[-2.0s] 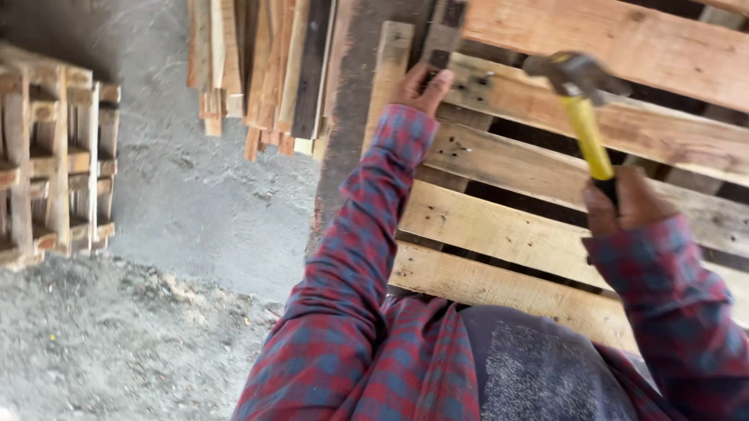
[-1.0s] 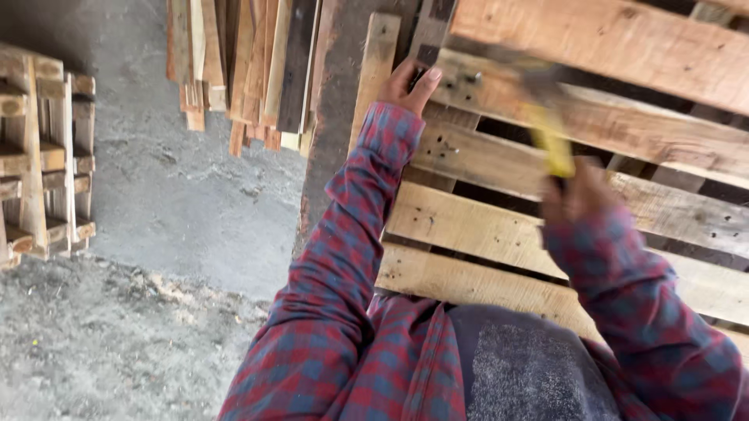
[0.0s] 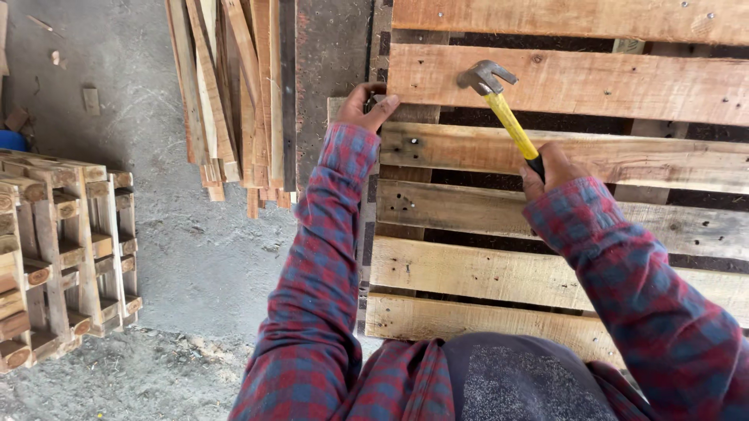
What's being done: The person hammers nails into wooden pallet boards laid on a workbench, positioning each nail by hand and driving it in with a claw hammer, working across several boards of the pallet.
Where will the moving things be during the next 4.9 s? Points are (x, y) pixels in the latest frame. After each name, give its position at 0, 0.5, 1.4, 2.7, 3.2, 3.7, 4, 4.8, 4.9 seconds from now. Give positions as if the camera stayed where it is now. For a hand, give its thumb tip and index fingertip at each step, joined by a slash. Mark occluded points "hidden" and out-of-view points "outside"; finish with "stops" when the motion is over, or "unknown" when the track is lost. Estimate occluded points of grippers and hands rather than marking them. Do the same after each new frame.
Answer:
yellow-handled claw hammer: (509, 122) (500, 123) (506, 123) (480, 79) (512, 83) (504, 87) (609, 89) (624, 180) (536, 94)
bunch of dark nails: (371, 103) (311, 138) (358, 96) (407, 73) (408, 75) (384, 88) (387, 87) stops
steel nail: hidden hidden (345, 67) (430, 51) stops
left hand: (385, 92)/(383, 87) (290, 118)/(297, 113) (354, 84)/(363, 74) (427, 59)/(427, 49) (425, 61)/(425, 49) (408, 65)/(405, 58) (407, 71)/(407, 62) (411, 70)/(402, 58) (411, 64)/(379, 48)
right hand: (524, 167)/(539, 166) (517, 172)/(533, 171) (515, 167)/(532, 167) (503, 135)/(517, 135) (508, 141)/(524, 144) (514, 143)/(533, 143) (532, 139)/(544, 123) (577, 143)/(572, 128) (508, 136)/(517, 132)

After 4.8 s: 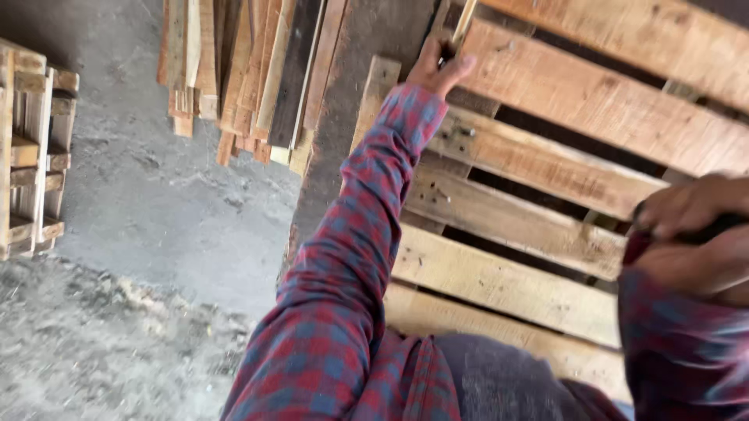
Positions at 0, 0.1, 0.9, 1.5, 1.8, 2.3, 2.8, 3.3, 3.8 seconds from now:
yellow-handled claw hammer: (708, 230) (616, 120) (553, 86) (687, 281) (686, 228) (579, 220) (573, 211) (649, 382) (497, 229)
bunch of dark nails: (442, 60) (440, 60) (439, 60) (411, 125) (413, 121) (412, 124) (418, 119) (419, 122) hidden
left hand: (474, 55)/(458, 40) (476, 50)/(438, 21) (473, 55)/(465, 43) (426, 124)/(426, 115) (435, 116)/(433, 102) (435, 121)/(439, 101) (438, 118)/(431, 97) (437, 120)/(431, 101) (442, 117)/(440, 91)
right hand: (673, 183)/(662, 165) (575, 155)/(578, 152) (581, 156)/(588, 158) (605, 246)/(592, 249) (603, 237)/(598, 231) (529, 238)/(532, 241) (560, 262)/(560, 252) (535, 307)/(543, 300) (514, 283)/(519, 290)

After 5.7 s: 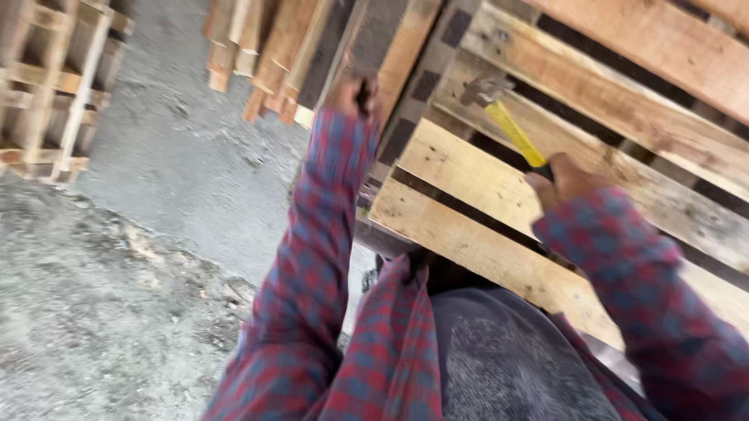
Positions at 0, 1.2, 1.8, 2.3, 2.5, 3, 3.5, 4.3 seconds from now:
yellow-handled claw hammer: (514, 132) (487, 182) (495, 186) (533, 182) (518, 177) (490, 176) (594, 136) (616, 195)
bunch of dark nails: (364, 96) (362, 273) (381, 172) (410, 159) (415, 157) (411, 161) (365, 154) (372, 160)
steel nail: hidden hidden (390, 161) (420, 150) (425, 150) (423, 153) stops
left hand: (363, 79)/(365, 81) (354, 254)/(354, 251) (392, 168)/(394, 159) (426, 154)/(421, 145) (429, 153)/(423, 145) (420, 155)/(420, 146) (363, 151)/(369, 146) (368, 151)/(375, 147)
right hand: (534, 180)/(551, 169) (524, 216)/(534, 206) (522, 222)/(535, 210) (537, 227)/(548, 228) (524, 220)/(538, 218) (526, 218)/(536, 211) (550, 213)/(558, 197) (521, 244)/(528, 231)

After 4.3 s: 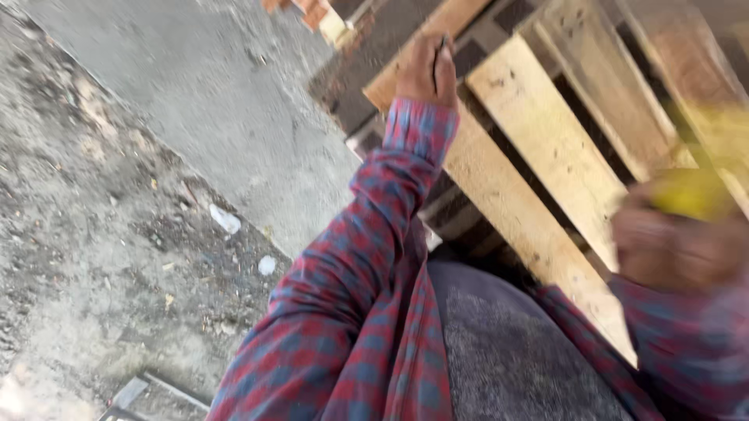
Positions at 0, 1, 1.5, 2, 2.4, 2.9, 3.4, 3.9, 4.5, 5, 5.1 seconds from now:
yellow-handled claw hammer: (702, 175) (652, 136) (677, 92) (664, 68) outside (698, 53) outside outside (693, 78) outside (588, 71)
bunch of dark nails: (438, 64) hidden hidden hidden hidden hidden hidden (530, 20) hidden hidden hidden
steel nail: hidden (556, 5) (569, 10) outside (578, 10) (582, 4) (578, 6) (573, 14) stops
left hand: (439, 51)/(447, 51) (547, 22)/(552, 12) (561, 24)/(564, 13) (566, 19)/(569, 11) (567, 25)/(577, 14) (571, 17)/(583, 7) (565, 25)/(578, 12) (557, 13)/outside (529, 30)/(504, 14) (521, 9)/(512, 23) (515, 12)/(506, 24)
right hand: (571, 203)/(576, 195) (618, 194)/(614, 201) (655, 153)/(656, 154) (637, 123)/(636, 126) (733, 92)/(729, 96) (671, 114)/(674, 111) (705, 103)/(714, 103) (673, 114)/(673, 118) (633, 160)/(639, 161) (599, 142)/(617, 118) (586, 141)/(603, 125)

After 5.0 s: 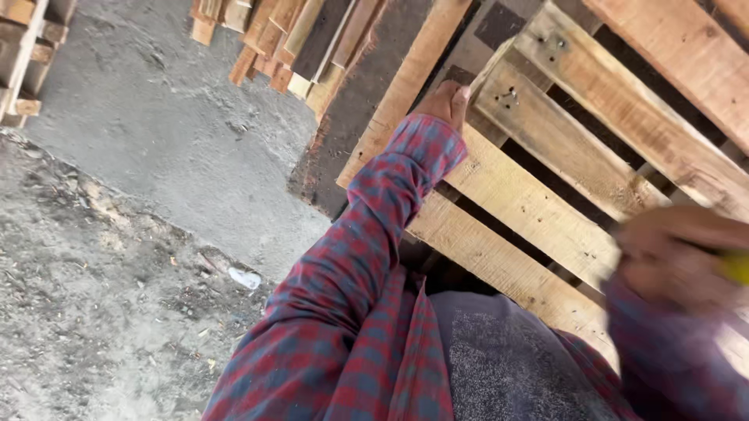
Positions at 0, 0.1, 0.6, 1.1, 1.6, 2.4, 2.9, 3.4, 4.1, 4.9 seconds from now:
yellow-handled claw hammer: (735, 267) (535, 154) (719, 175) (639, 198) (637, 122) (584, 175) (605, 181) (718, 107) (705, 132) (682, 150)
bunch of dark nails: hidden hidden hidden hidden hidden (421, 80) (524, 31) (512, 34) (495, 37) (485, 67)
steel nail: hidden hidden hidden hidden hidden (425, 37) (556, 18) (562, 37) stops
left hand: (465, 88)/(462, 93) (461, 91)/(457, 96) (452, 98)/(448, 104) (447, 102)/(444, 101) (430, 95)/(432, 98) (429, 46)/(433, 47) (550, 29)/(552, 21) (550, 48)/(559, 35) (522, 34)/(526, 14) (500, 92)/(471, 65)
right hand: (558, 224)/(569, 200) (548, 218)/(561, 199) (613, 204)/(605, 217) (569, 200)/(579, 198) (595, 196)/(607, 187) (562, 197)/(574, 200) (592, 220)/(586, 238) (689, 161)/(682, 169) (635, 151)/(638, 166) (600, 149)/(607, 151)

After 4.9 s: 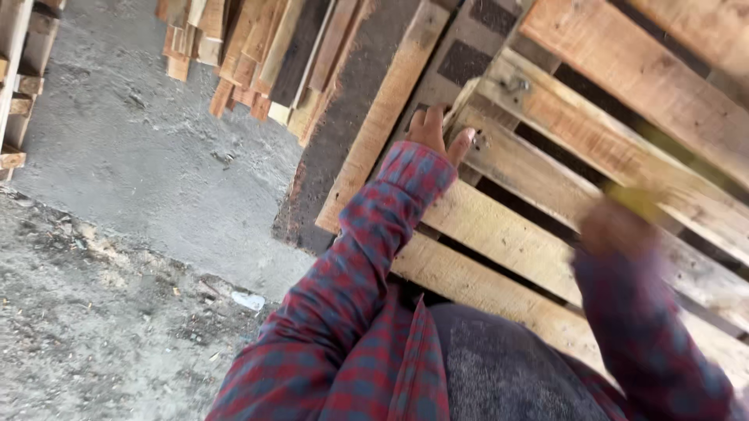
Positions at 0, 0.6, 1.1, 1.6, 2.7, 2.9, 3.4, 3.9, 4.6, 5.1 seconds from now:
yellow-handled claw hammer: (650, 187) (665, 201) (679, 213) (596, 131) (633, 126) (565, 154) (534, 154) (611, 157) (657, 95) (641, 63)
bunch of dark nails: (452, 109) (449, 127) (449, 125) (444, 131) (363, 139) (375, 130) (440, 12) hidden hidden hidden
steel nail: hidden hidden hidden hidden hidden hidden hidden outside (560, 1) (569, 11)
left hand: (470, 133)/(439, 104) (467, 134)/(440, 109) (467, 134)/(442, 112) (460, 135)/(440, 106) (361, 116)/(368, 120) (372, 107)/(375, 110) (463, 25)/(460, 18) (535, 4)/outside (561, 11)/(566, 8) (561, 25)/(566, 14)
right hand: (572, 188)/(579, 187) (634, 190)/(639, 183) (586, 210)/(594, 204) (609, 190)/(617, 187) (587, 215)/(597, 210) (564, 222)/(567, 208) (543, 212)/(552, 213) (597, 205)/(590, 221) (640, 153)/(635, 167) (659, 133)/(660, 135)

